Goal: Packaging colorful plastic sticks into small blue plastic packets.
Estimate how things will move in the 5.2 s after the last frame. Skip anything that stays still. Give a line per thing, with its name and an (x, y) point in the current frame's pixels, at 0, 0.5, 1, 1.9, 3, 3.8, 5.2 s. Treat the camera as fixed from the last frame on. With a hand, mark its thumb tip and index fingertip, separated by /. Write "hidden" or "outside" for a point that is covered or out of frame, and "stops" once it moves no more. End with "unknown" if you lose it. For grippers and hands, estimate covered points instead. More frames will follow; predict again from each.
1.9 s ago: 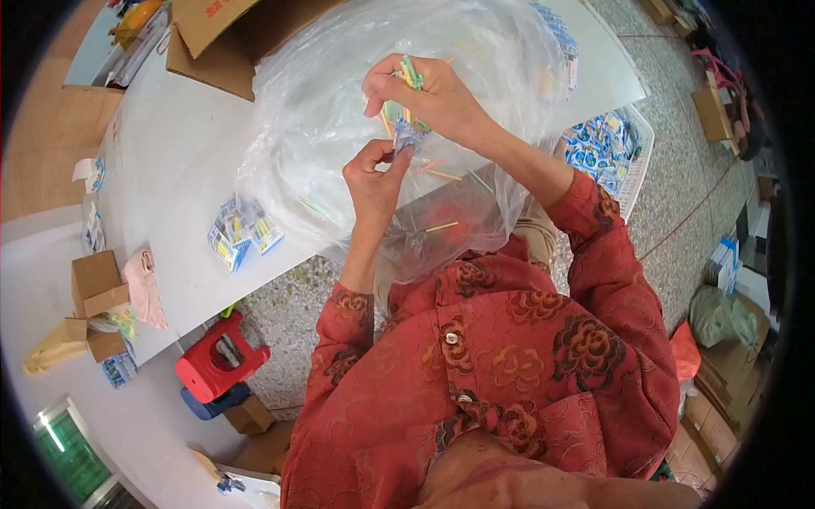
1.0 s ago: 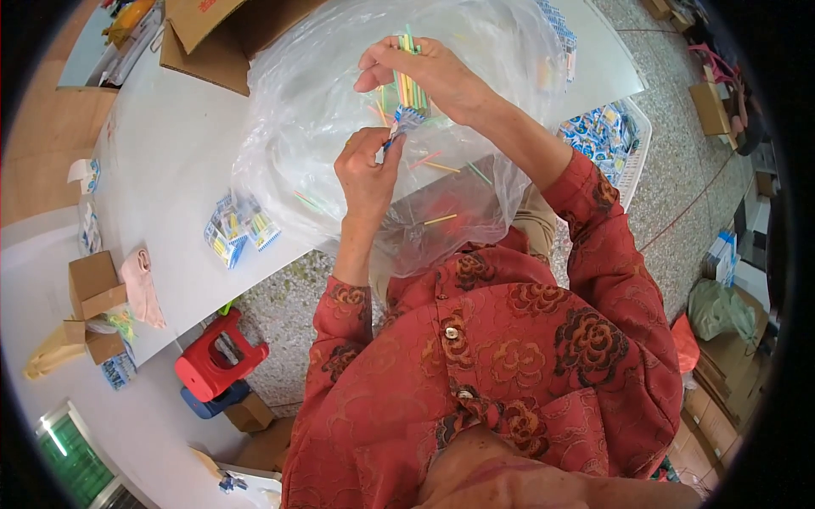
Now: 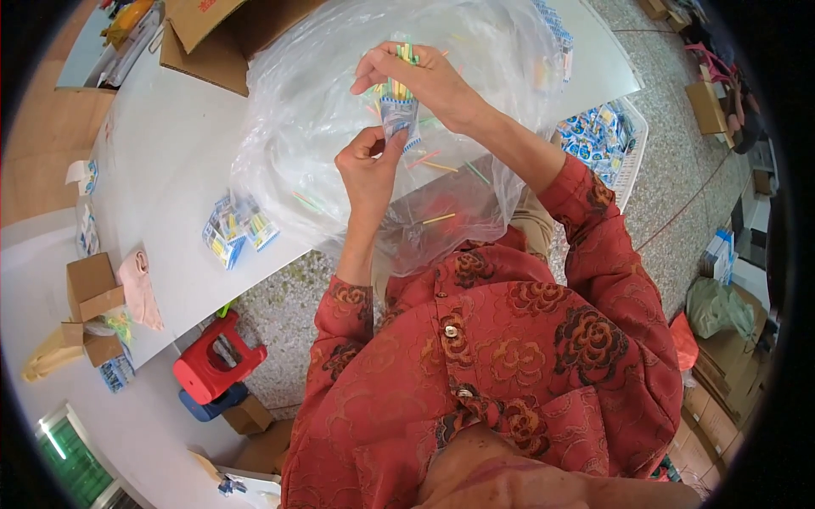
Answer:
small blue plastic packet: (400, 121) (394, 116) (359, 104) (467, 126) (520, 66) (529, 66) (529, 66)
bunch of colorful plastic sticks: (400, 76) (397, 86) (363, 103) hidden hidden hidden hidden
large clear plastic bag: (395, 130) (395, 130) (395, 130) (395, 130) (371, 96) (370, 114) (347, 52)
left hand: (400, 137)/(393, 135) (376, 108)/(390, 102) (335, 105)/(351, 93) (460, 147)/(456, 128) (442, 134)/(449, 103) (369, 161)/(368, 156) (214, 40)/(218, 26)
right hand: (371, 55)/(362, 78) (371, 71)/(358, 93) (378, 89)/(376, 85) (478, 136)/(467, 112) (530, 59)/(539, 43) (441, 136)/(427, 128) (391, 24)/(388, 11)

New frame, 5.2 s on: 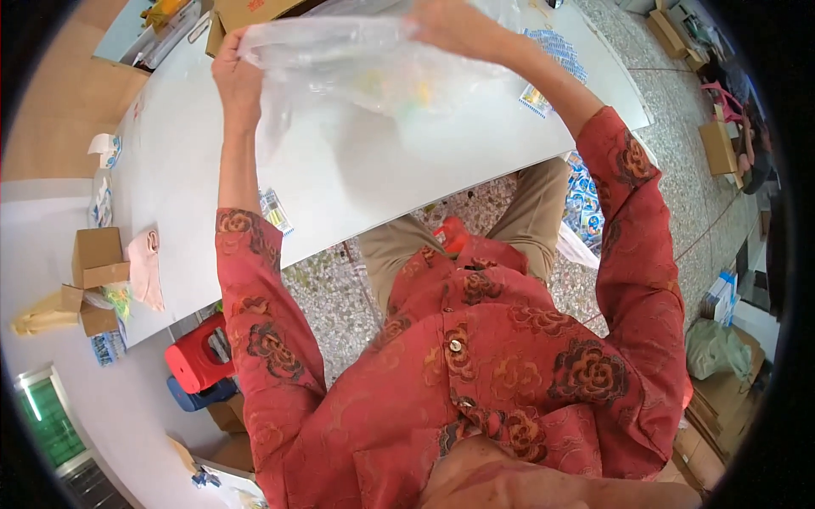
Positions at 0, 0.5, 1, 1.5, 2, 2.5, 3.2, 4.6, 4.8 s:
large clear plastic bag: (376, 70) (394, 88) (396, 70) (397, 110) (390, 128) stops
small blue plastic packet: hidden hidden hidden hidden (489, 20) (475, 20) (483, 8) (483, 176) (482, 165)
left hand: (258, 41)/(264, 29) (364, 159)/(377, 112) (332, 111)/(347, 93) (356, 208)/(375, 148) (435, 128)/(450, 79) (413, 118)/(413, 87) (426, 117)/(425, 102) (478, 184)/(482, 172) (479, 180)/(484, 169)
right hand: (417, 48)/(415, 35) (433, 168)/(411, 137) (441, 91)/(431, 79) (441, 195)/(409, 159) (440, 104)/(444, 66) (484, 22)/(485, 15) (491, 13)/(493, 23) (485, 159)/(507, 143) (485, 156)/(494, 136)

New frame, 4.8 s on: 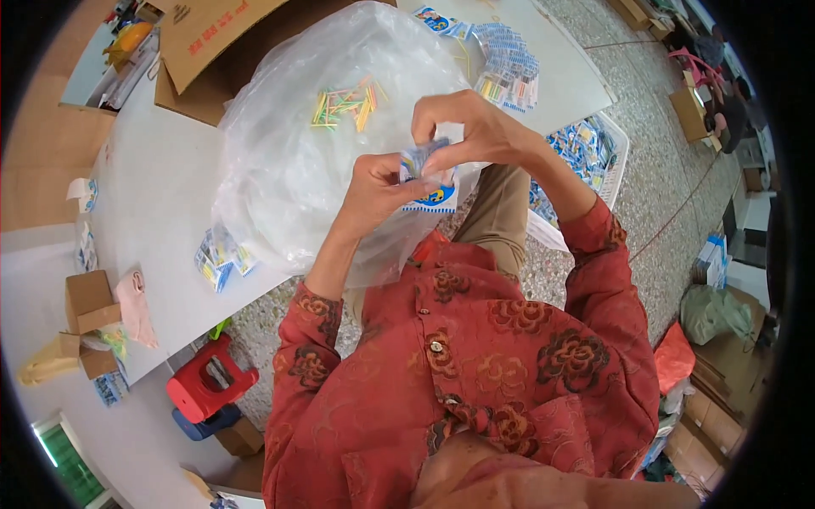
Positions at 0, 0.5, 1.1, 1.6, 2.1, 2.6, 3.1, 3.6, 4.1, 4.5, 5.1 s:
small blue plastic packet: (429, 178) (392, 175) (404, 188) (384, 190) (381, 197) (336, 195) (320, 202) (324, 201) stops
left hand: (432, 192)/(436, 179) (393, 170)/(387, 163) (401, 184)/(396, 180) (386, 183)/(371, 191) (393, 195)/(388, 190) (345, 202)/(340, 192) (332, 208)/(327, 196) (337, 208)/(332, 198) stops
right hand: (431, 169)/(438, 148) (414, 158)/(399, 142) (419, 164)/(428, 157) (408, 194)/(414, 187) (408, 188)/(406, 183) (356, 96)/(347, 97) (341, 100)/(323, 104) (336, 108)/(325, 110) (343, 108)/(335, 108) (342, 100)/(334, 99) (383, 111)/(373, 112)

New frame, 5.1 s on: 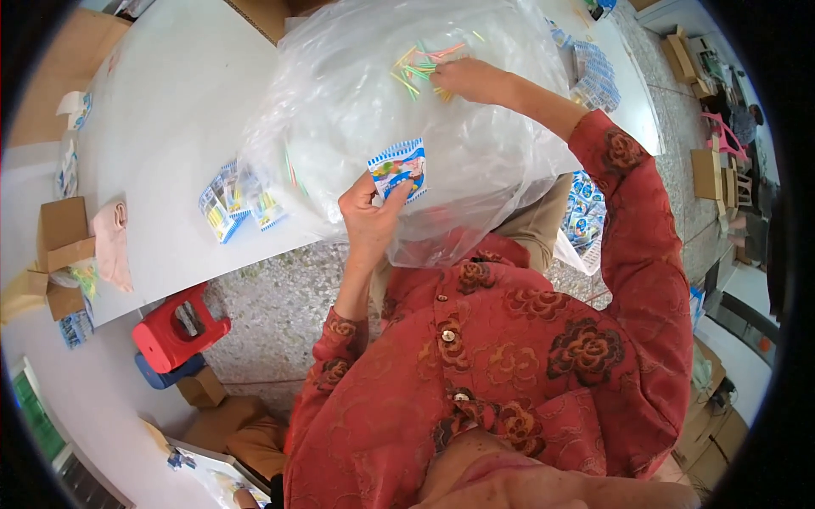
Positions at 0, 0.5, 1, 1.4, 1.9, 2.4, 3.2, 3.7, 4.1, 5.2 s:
small blue plastic packet: (399, 171) (406, 175) (403, 170) (425, 153) (454, 147) (468, 143) (441, 124) (443, 135) (431, 129) (394, 142)
bunch of colorful plastic sticks: (444, 92) (446, 80) (463, 64) (490, 79) (516, 143) (508, 121) (444, 88) (452, 98) hidden hidden
left hand: (406, 184)/(403, 169) (413, 188)/(409, 173) (413, 184)/(409, 167) (427, 170)/(418, 164) (458, 160)/(442, 167) (468, 154)/(462, 150) (454, 113)/(452, 108) (428, 105)/(448, 116) (415, 108)/(431, 117) (404, 153)/(401, 140)
right hand: (453, 85)/(441, 82) (447, 88)/(439, 82) (454, 74)/(450, 69) (475, 91)/(471, 84) (500, 139)/(497, 131) (500, 141)/(491, 127) (449, 83)/(433, 76) (461, 81)/(429, 69) (456, 113)/(445, 100) (437, 72)/(425, 62)

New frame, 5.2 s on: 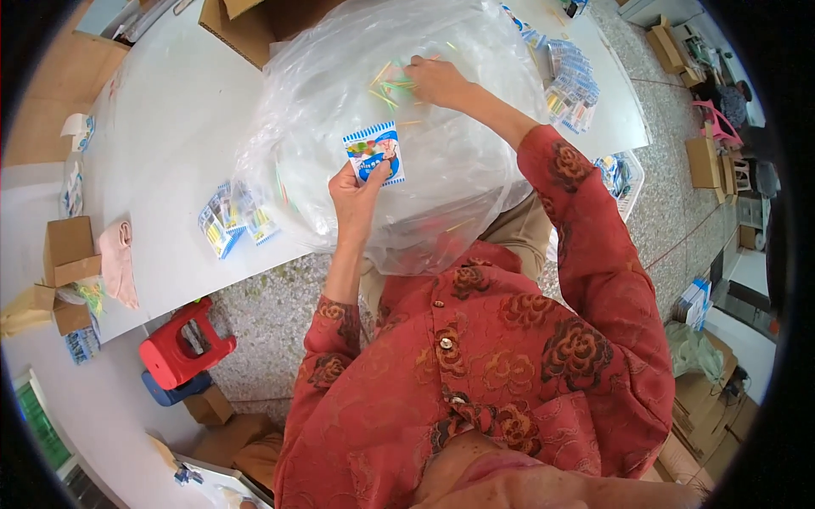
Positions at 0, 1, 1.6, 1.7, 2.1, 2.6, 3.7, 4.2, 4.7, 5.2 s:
small blue plastic packet: (374, 154) (408, 152) (412, 151) (413, 149) (414, 146) (421, 152) (415, 132) (434, 144) (482, 146) (565, 120)
bunch of colorful plastic sticks: (407, 79) (440, 89) (431, 112) (427, 114) (418, 113) (413, 120) hidden hidden hidden hidden
left hand: (384, 164)/(382, 152) (411, 163)/(410, 152) (414, 159)/(415, 149) (415, 158)/(415, 148) (417, 152)/(419, 143) (407, 143)/(422, 145) (376, 129)/(391, 129) (415, 159)/(412, 144) (449, 165)/(450, 150) (420, 174)/(424, 164)
right hand: (418, 85)/(406, 76) (427, 102)/(420, 96) (418, 129)/(409, 121) (417, 126)/(406, 120) (423, 93)/(399, 100) (414, 116)/(392, 112) (432, 117)/(428, 117) (436, 154)/(437, 145) (483, 164)/(488, 152) (556, 118)/(560, 124)

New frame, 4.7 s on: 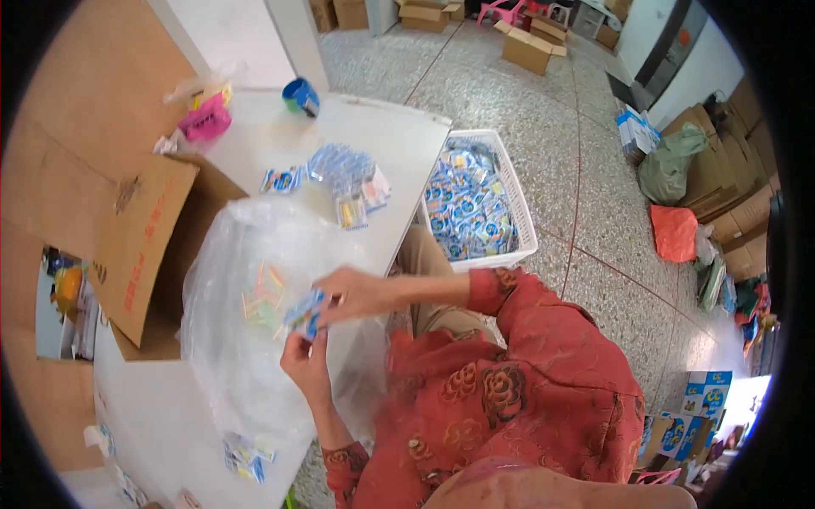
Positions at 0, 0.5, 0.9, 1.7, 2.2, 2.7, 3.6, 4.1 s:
small blue plastic packet: (307, 314) (370, 204) (360, 200) (340, 214) stops
small blue plastic packet: (280, 181) (280, 181) (280, 181) (280, 181) (282, 180) (284, 179) (274, 165) (271, 256)
left hand: (317, 331)/(310, 322) (309, 351)/(307, 343) (292, 351)/(289, 345) (277, 328)/(271, 321) (289, 349)/(280, 341) (299, 364)/(293, 358) (311, 366)/(308, 360) (267, 335)/(256, 325)
right hand: (323, 320)/(324, 306) (368, 207)/(376, 205) (357, 208)/(365, 183) (281, 261)/(263, 266) (262, 203)/(252, 196) (287, 181)/(288, 164) (277, 157)/(280, 157) (267, 240)/(272, 242)

